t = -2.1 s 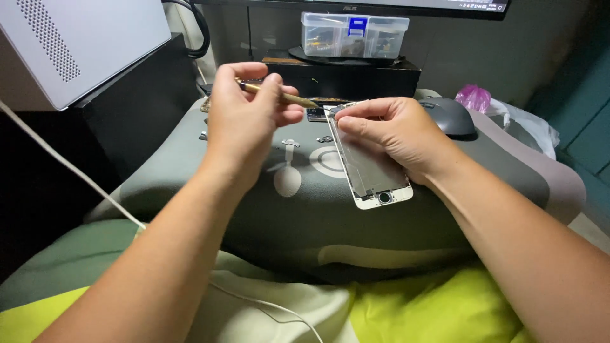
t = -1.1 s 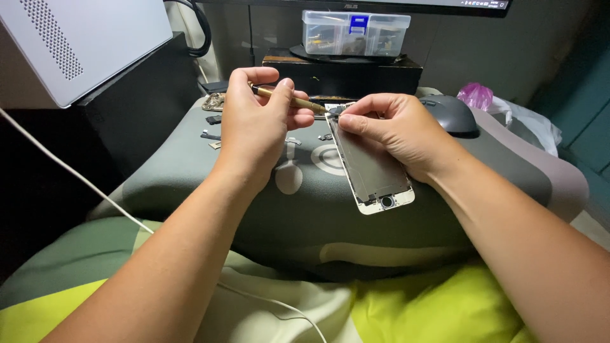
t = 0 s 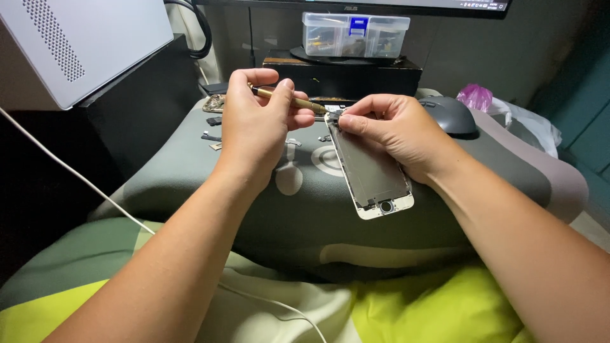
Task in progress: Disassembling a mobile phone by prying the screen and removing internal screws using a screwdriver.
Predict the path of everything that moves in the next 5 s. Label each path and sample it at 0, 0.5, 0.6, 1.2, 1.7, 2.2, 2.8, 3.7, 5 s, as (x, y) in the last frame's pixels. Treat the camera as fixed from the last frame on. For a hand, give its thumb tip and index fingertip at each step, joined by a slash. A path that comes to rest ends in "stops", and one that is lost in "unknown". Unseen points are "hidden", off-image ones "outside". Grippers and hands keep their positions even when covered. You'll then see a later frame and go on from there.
gold precision screwdriver: (295, 101) (293, 100) (293, 99) (295, 101) (296, 102) (301, 98) (294, 88) (315, 99) (318, 106)
white phone screen assembly: (369, 164) (369, 165) (368, 165) (368, 166) (368, 167) (368, 168) (383, 141) stops
left hand: (287, 80)/(276, 77) (285, 78)/(274, 76) (284, 79)/(273, 75) (287, 79)/(276, 77) (289, 80)/(278, 77) (296, 78)/(284, 72) (284, 70)/(273, 64) (311, 80)/(301, 73) (321, 84)/(309, 95)
right hand: (341, 121)/(343, 122) (342, 121)/(343, 119) (341, 122)/(343, 120) (340, 121)/(343, 121) (341, 122)/(342, 121) (341, 123)/(340, 121) (369, 103)/(378, 75) (378, 96)/(380, 81) (375, 101)/(377, 84)

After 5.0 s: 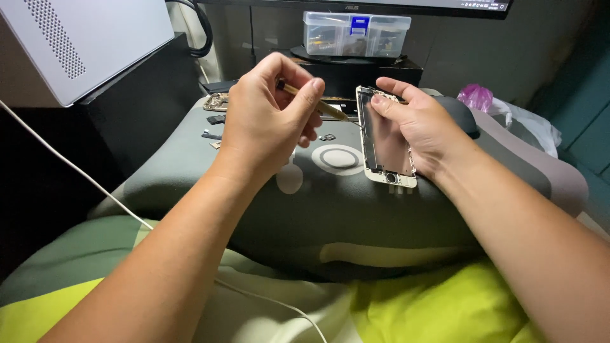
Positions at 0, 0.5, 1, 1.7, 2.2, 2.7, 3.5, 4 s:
gold precision screwdriver: (319, 105) (319, 107) (319, 107) (305, 96) (232, 80) (239, 102) (293, 89) (299, 92)
white phone screen assembly: (385, 137) (386, 137) (386, 138) (385, 134) (383, 124) (382, 123) (365, 132) (364, 131)
left hand: (322, 82)/(310, 94) (309, 94)/(322, 79) (309, 95)/(319, 80) (295, 80)/(292, 56) (226, 63)/(210, 42) (235, 83)/(223, 64) (284, 75)/(270, 56) (296, 80)/(278, 64)
right hand: (376, 100)/(378, 83) (377, 100)/(378, 83) (376, 100)/(378, 83) (384, 110)/(383, 84) (383, 110)/(374, 89) (381, 107)/(370, 91) (347, 119)/(344, 109) (345, 119)/(344, 108)

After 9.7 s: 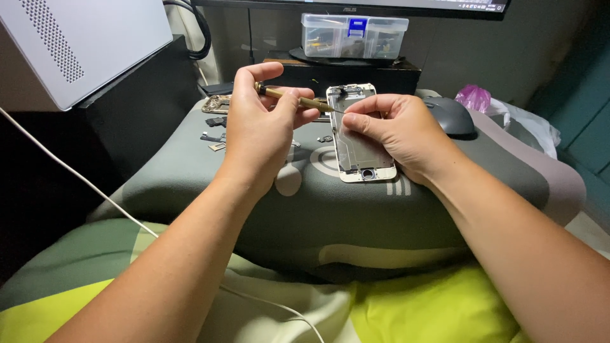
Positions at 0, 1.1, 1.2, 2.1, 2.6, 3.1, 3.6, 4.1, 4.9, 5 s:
white phone screen assembly: (361, 134) (361, 134) (361, 134) (360, 136) (361, 136) (361, 136) (361, 137) (361, 136) (382, 118) (382, 118)
left hand: (291, 92)/(281, 73) (287, 85)/(277, 71) (289, 86)/(277, 71) (295, 89)/(284, 73) (290, 87)/(280, 72) (290, 88)/(280, 71) (290, 86)/(278, 72) (286, 81)/(274, 70) (304, 87)/(295, 73) (303, 88)/(295, 74)
right hand: (345, 120)/(345, 115) (345, 120)/(349, 115) (345, 120)/(349, 115) (342, 122)/(348, 119) (342, 123)/(348, 118) (344, 121)/(348, 118) (344, 120)/(350, 117) (344, 123)/(344, 109) (376, 98)/(384, 87) (375, 99)/(383, 87)

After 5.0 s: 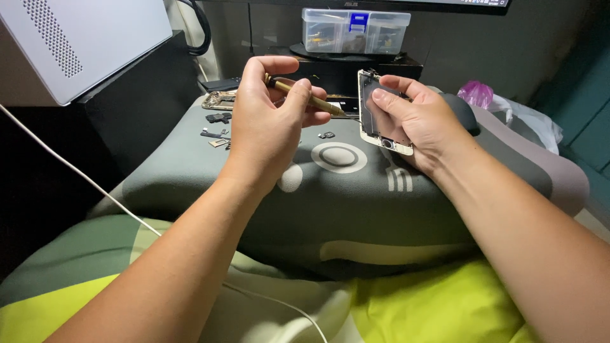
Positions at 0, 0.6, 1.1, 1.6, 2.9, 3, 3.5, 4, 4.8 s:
gold precision screwdriver: (312, 99) (316, 97) (314, 104) (318, 108) (232, 95) (236, 101) (244, 105) (264, 89) (291, 96)
white phone screen assembly: (383, 113) (386, 113) (384, 114) (384, 115) (368, 95) (364, 100) (362, 106) (368, 132) (351, 166)
left hand: (304, 82)/(295, 68) (316, 85)/(305, 67) (304, 89)/(312, 70) (306, 95)/(315, 79) (223, 70)/(215, 61) (228, 76)/(222, 64) (237, 79)/(231, 68) (250, 70)/(245, 58) (279, 76)/(274, 66)
right hand: (377, 94)/(385, 82) (379, 94)/(388, 85) (378, 94)/(385, 86) (377, 97)/(386, 87) (378, 97)/(366, 76) (379, 106)/(364, 81) (382, 83)/(394, 79) (375, 91)/(386, 75) (333, 123)/(337, 120)

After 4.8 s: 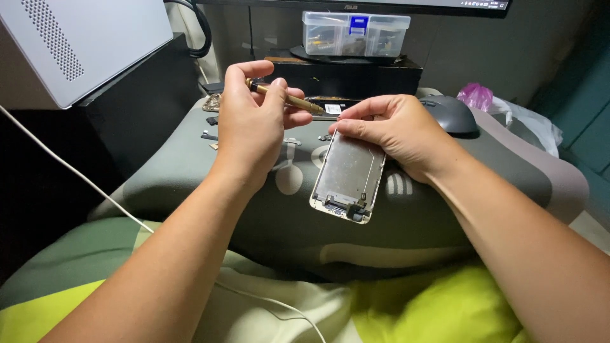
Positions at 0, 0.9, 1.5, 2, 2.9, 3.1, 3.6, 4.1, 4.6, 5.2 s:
gold precision screwdriver: (291, 99) (292, 100) (289, 100) (289, 102) (298, 104) (299, 105) (299, 105) (309, 110) (291, 99) (306, 103)
white phone screen assembly: (351, 169) (350, 169) (353, 171) (354, 171) (366, 172) (367, 172) (369, 172) (365, 171) (363, 167) (366, 177)
left hand: (279, 79)/(273, 70) (281, 80)/(274, 70) (274, 79)/(270, 72) (275, 80)/(271, 73) (291, 87)/(290, 81) (307, 93)/(292, 78) (286, 76)/(300, 74) (299, 81)/(309, 75) (273, 71)/(283, 66) (290, 77)/(298, 69)
right hand: (332, 126)/(336, 123) (335, 125)/(340, 123) (335, 128)/(340, 107) (336, 127)/(342, 105) (349, 121)/(344, 103) (349, 120)/(346, 101) (350, 120)/(347, 102) (351, 119)/(344, 100) (351, 119)/(348, 98) (340, 121)/(341, 117)

